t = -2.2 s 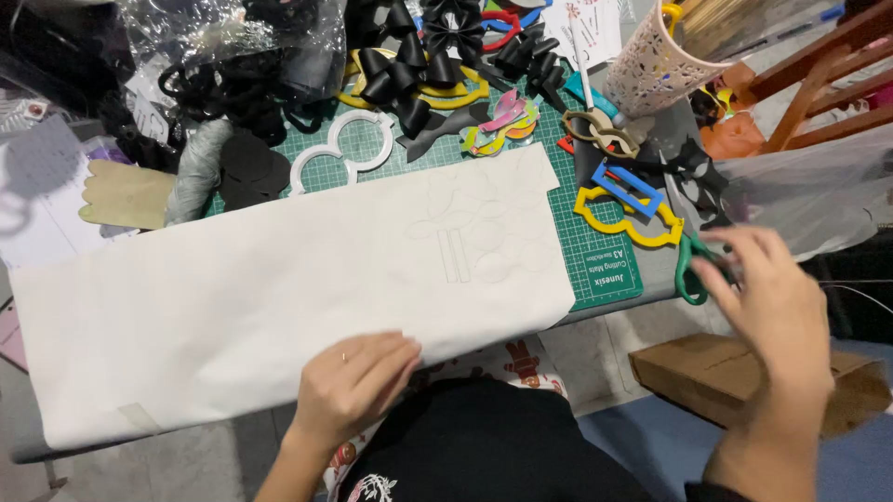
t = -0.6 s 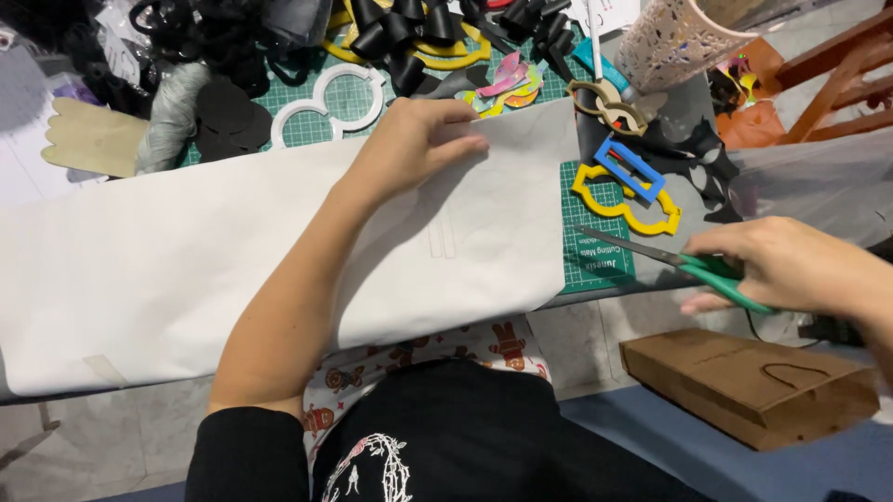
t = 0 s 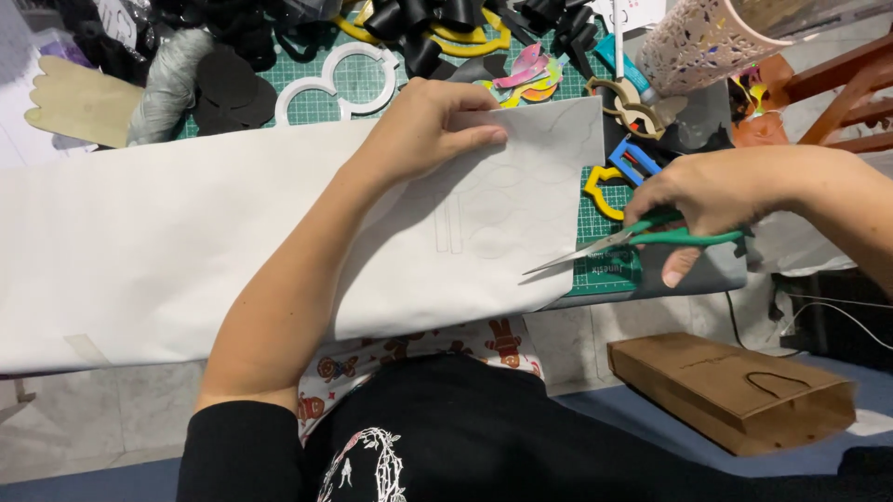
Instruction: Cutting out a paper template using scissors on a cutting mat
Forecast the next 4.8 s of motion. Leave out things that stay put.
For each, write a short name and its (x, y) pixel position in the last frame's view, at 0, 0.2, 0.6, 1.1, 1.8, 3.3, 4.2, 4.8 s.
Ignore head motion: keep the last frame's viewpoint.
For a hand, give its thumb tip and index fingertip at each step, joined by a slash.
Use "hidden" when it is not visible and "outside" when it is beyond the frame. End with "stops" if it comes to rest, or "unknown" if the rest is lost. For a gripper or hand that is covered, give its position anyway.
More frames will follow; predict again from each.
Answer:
green-handled scissors: (628, 238) (629, 240) (628, 239) (625, 241) (603, 255) (573, 273) (539, 268) (653, 315)
large white sheet: (272, 237) (272, 236) (270, 237) (266, 232) (262, 235) (249, 240) (238, 243) (229, 247)
left hand: (504, 135)/(486, 130) (507, 138)/(491, 132) (511, 134)/(491, 130) (514, 133)/(494, 132) (514, 132)/(504, 125) (512, 126)/(495, 125) (510, 124)/(500, 118) (506, 122)/(498, 113)
right hand: (674, 285)/(632, 234) (679, 287)/(638, 242) (674, 284)/(637, 226) (668, 284)/(637, 231) (636, 308)/(630, 256) (598, 325)/(563, 253) (562, 326)/(567, 291) (643, 377)/(667, 323)

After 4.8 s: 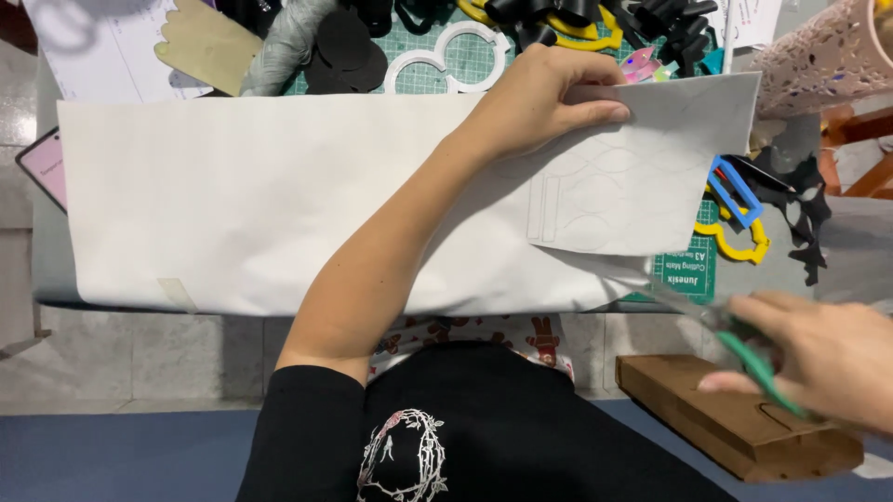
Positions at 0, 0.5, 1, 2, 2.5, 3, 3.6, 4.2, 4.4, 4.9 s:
green-handled scissors: (720, 326) (574, 282) (561, 281) (522, 274) (529, 287) (530, 270) (554, 270) (580, 230) (572, 234) (594, 224)
large white sheet: (370, 198) (366, 201) (359, 203) (343, 206) (336, 199) stops
left hand: (626, 114)/(619, 105) (642, 115)/(629, 104) (639, 112)/(641, 92) (629, 93)/(608, 88) (591, 101)/(579, 94) (585, 93)/(578, 93) (588, 100)/(579, 98) (589, 104)/(581, 94) (588, 102)/(580, 96) (595, 112)/(586, 101)
right hand: (703, 385)/(731, 336) (554, 338)/(605, 293) (534, 334)/(585, 305) (489, 307)/(513, 328) (488, 322)/(514, 335) (495, 308)/(516, 317) (529, 323)/(552, 322) (579, 287)/(608, 269) (566, 292)/(593, 270) (605, 298)/(639, 258)

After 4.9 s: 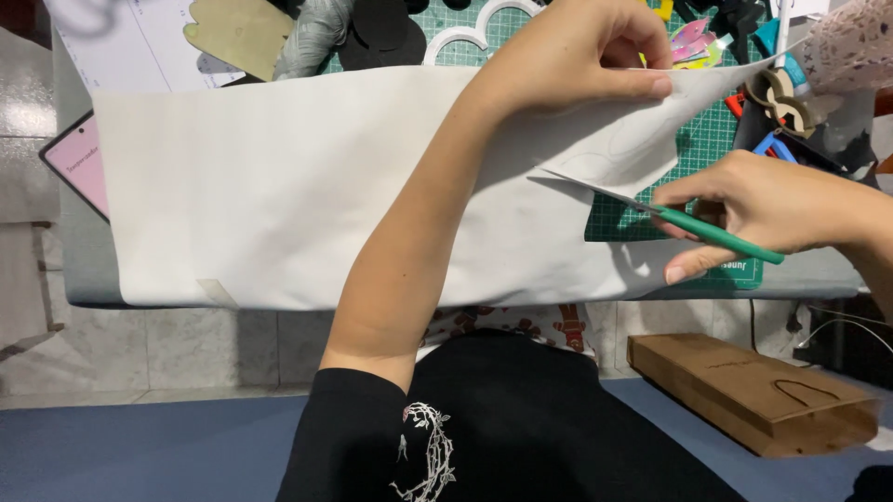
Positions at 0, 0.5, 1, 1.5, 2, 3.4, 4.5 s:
green-handled scissors: (650, 209) (649, 211) (597, 227) (556, 245) (540, 248) (563, 225) (555, 212)
large white sheet: (377, 188) (374, 185) (377, 189) (377, 188) (362, 191) (348, 207) (369, 192)
left hand: (668, 90)/(658, 78) (671, 87)/(662, 77) (669, 82)/(659, 72) (674, 81)/(660, 74) (643, 91)/(598, 73) (611, 118)/(564, 121) (583, 104)/(559, 105)
right hand: (664, 286)/(699, 243) (664, 288)/(691, 247) (581, 289)/(616, 278) (517, 286)/(540, 294) (494, 279)/(507, 290) (536, 255)/(510, 258) (537, 238)/(494, 241)

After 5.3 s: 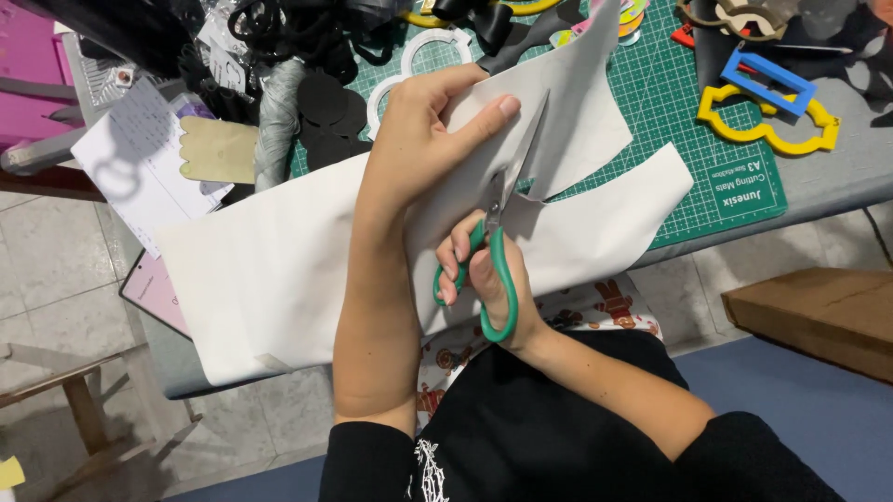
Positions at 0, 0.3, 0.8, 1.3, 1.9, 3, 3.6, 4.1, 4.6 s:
green-handled scissors: (495, 219) (492, 223) (497, 223) (520, 201) (546, 196) (623, 179) (635, 169) stops
large white sheet: (328, 258) (327, 261) (327, 262) (327, 269) (329, 273) (350, 278) (298, 324) (348, 74) outside
left hand: (515, 101)/(482, 126) (514, 105)/(486, 130) (508, 100)/(470, 128) (505, 103)/(470, 127) (524, 114)/(499, 134) (537, 136)/(518, 149) (612, 256)/(585, 273) outside (443, 431)/(452, 409)
right hand: (481, 258)/(462, 257) (474, 255)/(459, 261) (464, 262)/(465, 265) (500, 246)/(498, 249) (540, 243)/(531, 247) (597, 251)/(605, 220) (588, 381)/(564, 300) (557, 319)/(536, 249) (581, 211)/(571, 172)

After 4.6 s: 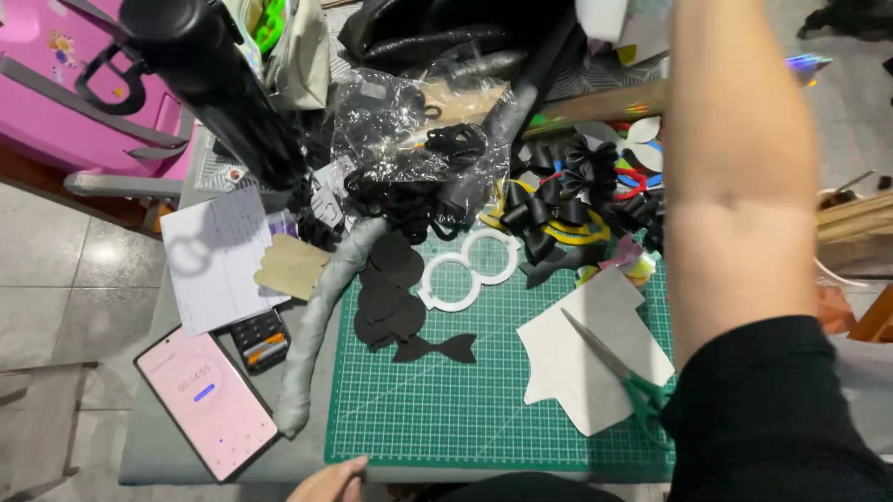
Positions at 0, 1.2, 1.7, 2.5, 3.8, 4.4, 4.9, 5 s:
green-handled scissors: (628, 376) (563, 260) (663, 298) (656, 219) (659, 246) (646, 250) (630, 256) (627, 257)
white cut-out piece with traced shapes: (593, 351) (526, 239) (514, 216) (487, 214) (468, 203) (462, 193) (466, 196) (469, 193)
left hand: (353, 476)/(367, 456) (486, 251)/(476, 194) (514, 239)/(513, 206) (538, 286)/(501, 247) (529, 279)/(493, 240) (528, 297)/(492, 247) (523, 289)/(490, 248) (521, 283)/(485, 241)
right hand: (527, 296)/(525, 261) (587, 304)/(587, 248) (621, 309)/(627, 299) (580, 251)/(608, 233) (581, 265)/(612, 266) (557, 279)/(600, 276) (545, 286)/(584, 283) (545, 286)/(581, 283)

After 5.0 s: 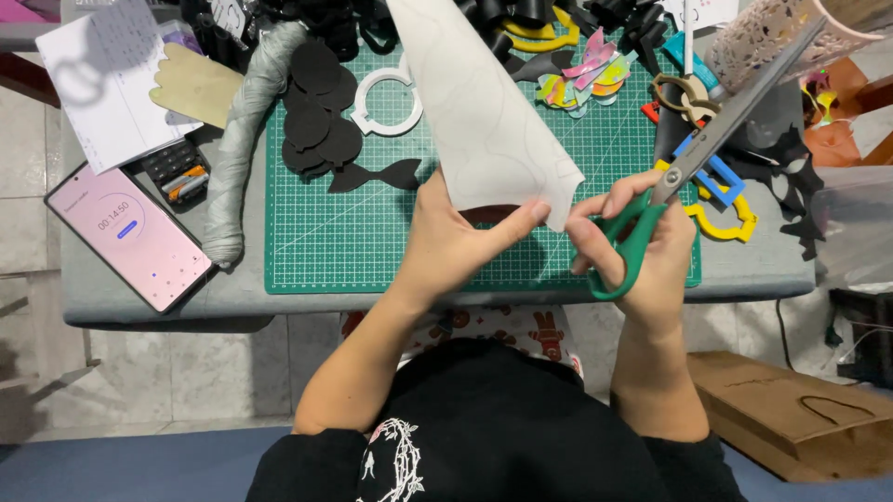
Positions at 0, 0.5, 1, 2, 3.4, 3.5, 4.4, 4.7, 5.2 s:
green-handled scissors: (666, 188) (561, 302) (623, 246) (697, 197) (624, 280) (624, 279) (629, 285) (641, 291) (646, 289)
white cut-out piece with traced shapes: (486, 119) (482, 118) (492, 166) (496, 240) (497, 222) (497, 222) (509, 226) (529, 229) (538, 228)
left hand: (544, 213)/(504, 167) (533, 188)/(509, 154) (526, 199)/(507, 162) (547, 377)/(548, 376) (547, 266)/(558, 239) (549, 266)/(561, 241) (571, 269)/(585, 249) (580, 270)/(600, 255) (585, 271)/(602, 248)
right hand: (571, 218)/(613, 216) (546, 360)/(540, 341) (584, 308)/(554, 276) (625, 227)/(626, 231) (594, 344)/(581, 317) (595, 343)/(581, 318) (602, 337)/(588, 324) (608, 333)/(596, 330) (611, 322)/(603, 333)

